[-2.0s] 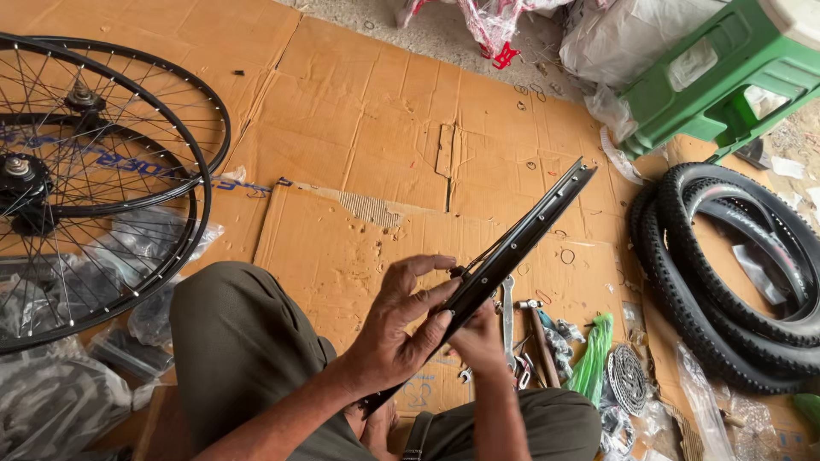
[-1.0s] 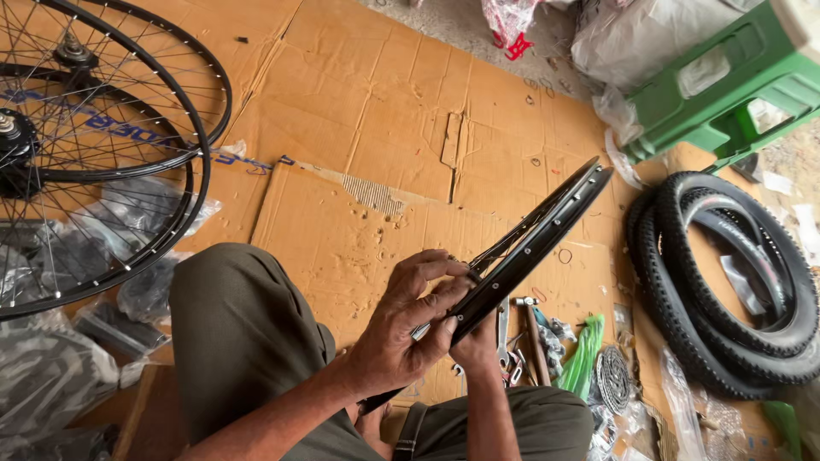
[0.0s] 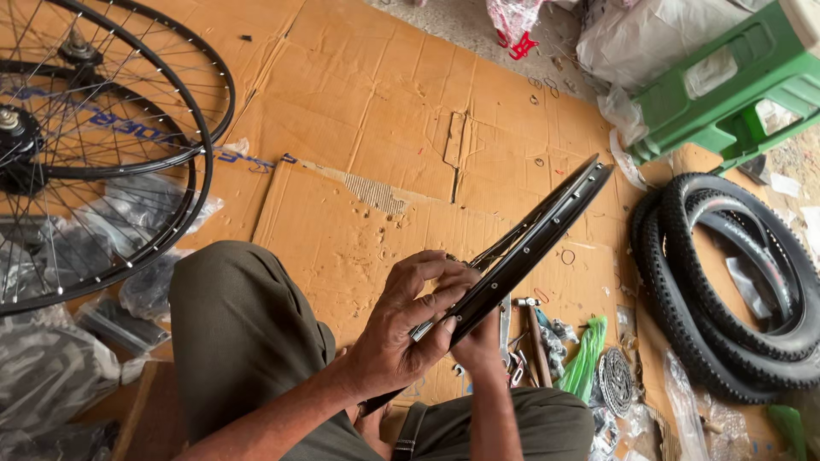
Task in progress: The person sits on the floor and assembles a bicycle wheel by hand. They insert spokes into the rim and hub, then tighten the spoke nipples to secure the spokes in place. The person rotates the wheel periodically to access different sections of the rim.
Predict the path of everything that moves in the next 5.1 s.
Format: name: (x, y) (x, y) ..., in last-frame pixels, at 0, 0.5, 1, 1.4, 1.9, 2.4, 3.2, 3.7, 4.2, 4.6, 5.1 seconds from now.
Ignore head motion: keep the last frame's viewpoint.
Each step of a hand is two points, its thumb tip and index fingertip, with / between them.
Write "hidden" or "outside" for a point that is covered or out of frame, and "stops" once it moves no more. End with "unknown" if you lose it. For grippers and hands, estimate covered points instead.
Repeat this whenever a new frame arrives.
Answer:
black spoked bicycle wheel: (487, 282) (486, 278) (476, 277) (468, 269) (468, 269) (486, 272) stops
left hand: (455, 322)/(471, 288) (457, 323)/(469, 292) (393, 309)/(400, 281) (383, 296)/(393, 267) (364, 293)/(374, 264) (406, 310)/(416, 285) (456, 326)/(474, 291) (466, 332)/(480, 296) (469, 340)/(480, 302) (469, 336)/(482, 298) (474, 342)/(487, 304)
right hand: (442, 314)/(450, 295) (441, 333)/(442, 299) (421, 330)/(427, 319) (439, 322)/(427, 306) (416, 343)/(420, 328) (411, 316)/(411, 295) (454, 339)/(459, 312) (473, 333)/(477, 325) (464, 346)/(471, 316) (477, 334)/(470, 327) (471, 333)/(480, 320)

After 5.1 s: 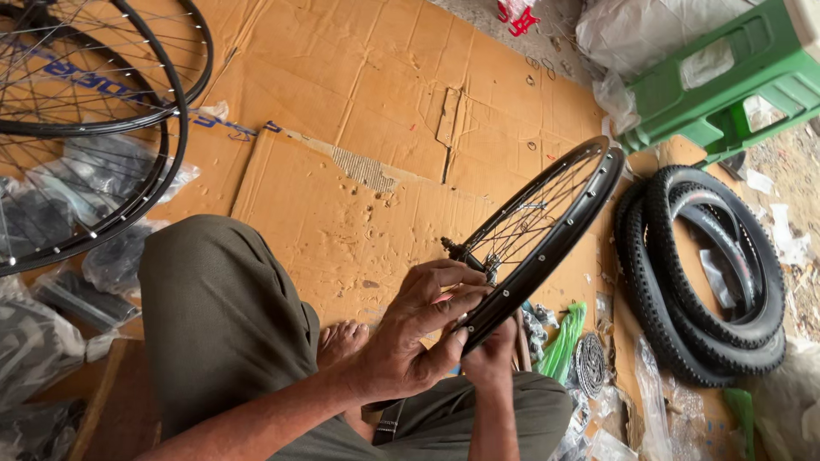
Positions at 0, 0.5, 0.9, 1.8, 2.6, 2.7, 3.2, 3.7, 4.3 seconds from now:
left hand: (469, 333)/(485, 295) (464, 330)/(483, 295) (441, 313)/(453, 287) (455, 296)/(477, 264) (467, 302)/(487, 267) (469, 302)/(489, 269) (471, 303)/(489, 271) (472, 305)/(486, 278) (459, 315)/(463, 288)
right hand: (460, 319)/(469, 306) (449, 336)/(466, 300) (461, 313)/(479, 299) (428, 285)/(436, 278) (470, 310)/(471, 297) (466, 300)/(470, 288) (460, 290)/(470, 279) (471, 298)/(472, 295) (476, 309)/(475, 283)

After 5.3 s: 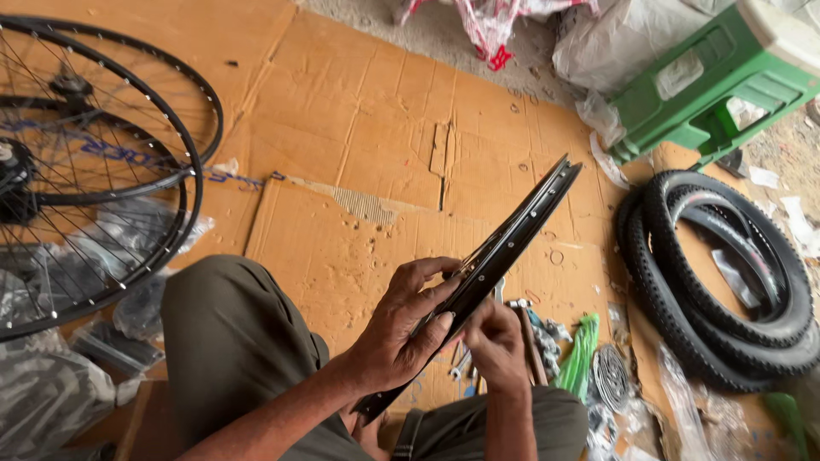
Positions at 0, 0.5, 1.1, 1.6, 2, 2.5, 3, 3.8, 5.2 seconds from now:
small silver spoke wrench: hidden hidden hidden hidden hidden hidden hidden (448, 298) (402, 290)
left hand: (451, 319)/(468, 280) (456, 320)/(471, 282) (470, 330)/(482, 287) (468, 329)/(477, 288) (470, 332)/(481, 289) (472, 331)/(483, 289) (453, 354)/(448, 308) (417, 323)/(430, 291) (405, 283)/(424, 251)
right hand: (460, 333)/(459, 300) (457, 322)/(463, 312) (478, 326)/(485, 318) (472, 337)/(483, 317) (481, 348)/(484, 311) (489, 342)/(493, 327) (476, 352)/(481, 333) (455, 300)/(442, 290) (392, 295)/(393, 269)

